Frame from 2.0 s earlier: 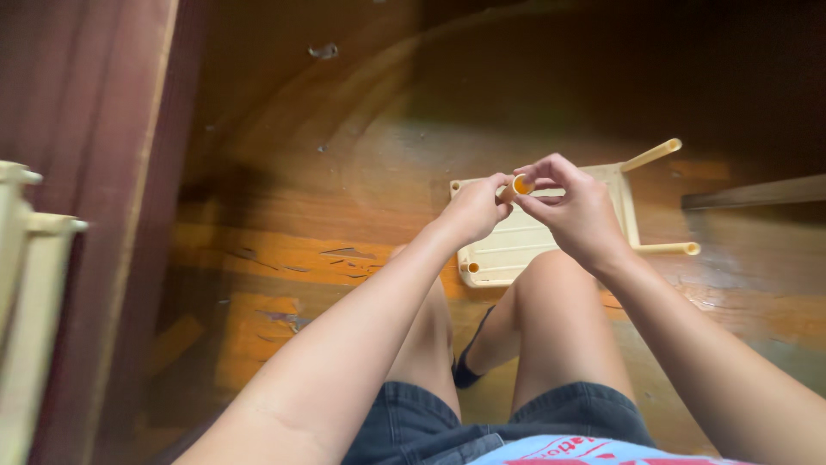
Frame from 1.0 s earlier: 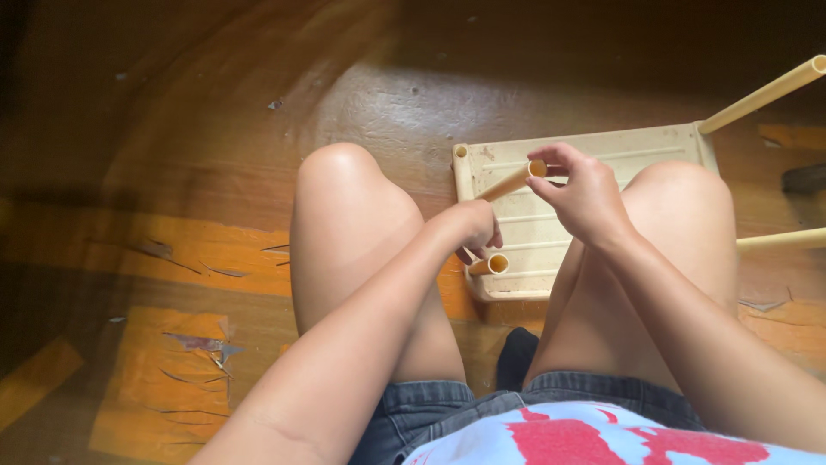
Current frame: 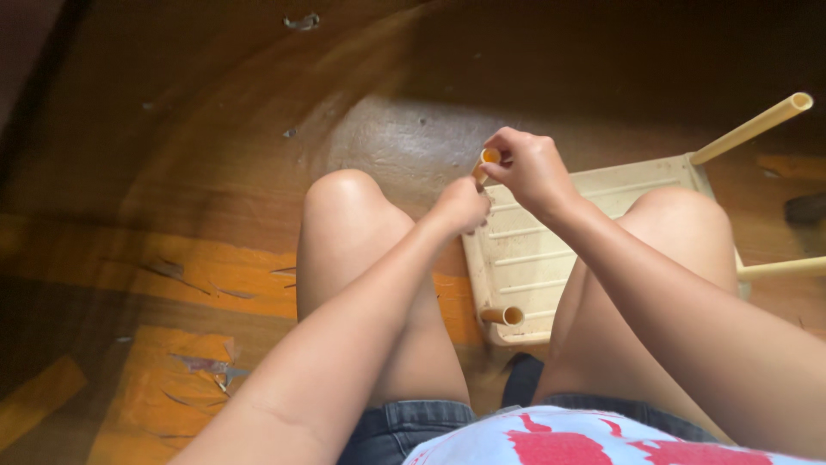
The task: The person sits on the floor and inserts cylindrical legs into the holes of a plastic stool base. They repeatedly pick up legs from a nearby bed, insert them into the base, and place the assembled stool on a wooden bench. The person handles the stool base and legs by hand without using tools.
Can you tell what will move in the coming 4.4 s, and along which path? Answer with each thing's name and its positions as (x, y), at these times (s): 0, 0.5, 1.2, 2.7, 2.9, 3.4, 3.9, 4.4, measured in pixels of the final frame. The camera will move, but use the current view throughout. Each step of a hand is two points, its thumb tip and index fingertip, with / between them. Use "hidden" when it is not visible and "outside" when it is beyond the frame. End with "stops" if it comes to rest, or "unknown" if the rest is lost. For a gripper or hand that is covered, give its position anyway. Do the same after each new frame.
cream plastic tube leg: (483, 171) (486, 187) (486, 187) (480, 181) (475, 176) (471, 125) (470, 68) (440, 50)
cream plastic base tray with legs: (594, 248) (594, 248) (594, 248) (594, 248) (594, 248) (581, 215) (547, 188) (507, 171)
left hand: (486, 201)/(483, 198) (471, 185)/(466, 164) (464, 177)/(459, 161) (468, 195)/(468, 195) (504, 247)/(479, 255) (510, 255)/(490, 261) (440, 174)/(433, 181) (399, 141)/(397, 145)
right hand: (482, 165)/(488, 146) (481, 178)/(479, 161) (480, 161)/(518, 159) (463, 164)/(494, 169) (461, 154)/(491, 159) (494, 153)/(497, 165) (686, 144)/(684, 148) (684, 200)/(689, 185)

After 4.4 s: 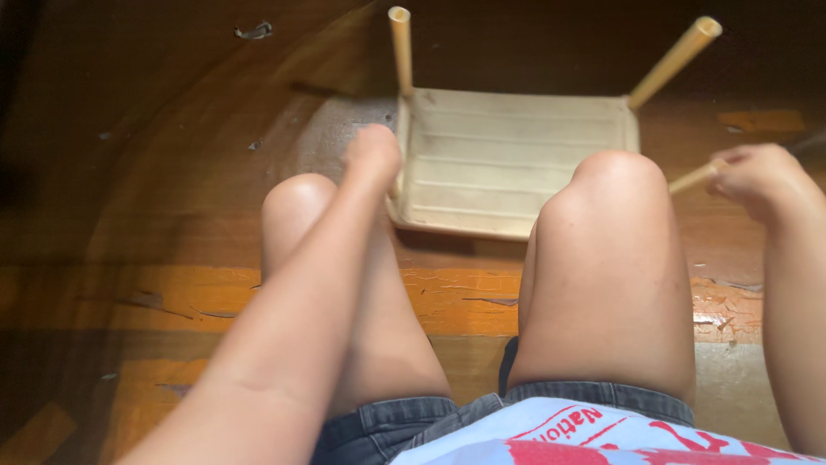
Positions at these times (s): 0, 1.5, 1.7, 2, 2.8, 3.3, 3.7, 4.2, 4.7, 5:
cream plastic tube leg: (403, 54) (384, 33) (384, 33) (384, 33) (384, 33) (384, 33) (384, 33) hidden hidden hidden
cream plastic base tray with legs: (514, 163) (471, 173) stops
left hand: (385, 147)/(384, 151) (426, 102)/(430, 99) (466, 91)/(474, 86) (494, 71)/(504, 68) outside unknown
right hand: (712, 187)/(719, 168) (574, 94)/(566, 83) (568, 82)/(551, 73) (591, 60)/(571, 41) unknown

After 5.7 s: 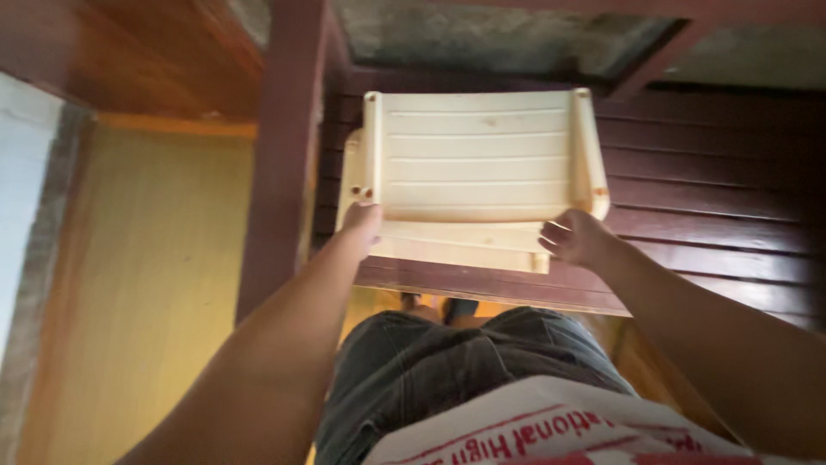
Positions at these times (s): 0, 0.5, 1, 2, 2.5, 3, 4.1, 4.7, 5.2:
cream ribbed plastic shelf tray: (480, 156) (496, 160) (505, 163) (594, 186) (718, 292) outside outside outside outside
left hand: (376, 212)/(382, 212) (378, 208)/(388, 212) (365, 191)/(372, 213) (433, 178)/(426, 172) (564, 224)/(546, 213) (705, 285)/(685, 268) outside/(814, 315) (726, 332)/(718, 313) (713, 324)/(704, 299)
right hand: (560, 222)/(556, 220) (539, 226)/(540, 235) (550, 214)/(537, 220) (628, 298)/(610, 283) (728, 417)/(691, 392) outside outside outside outside

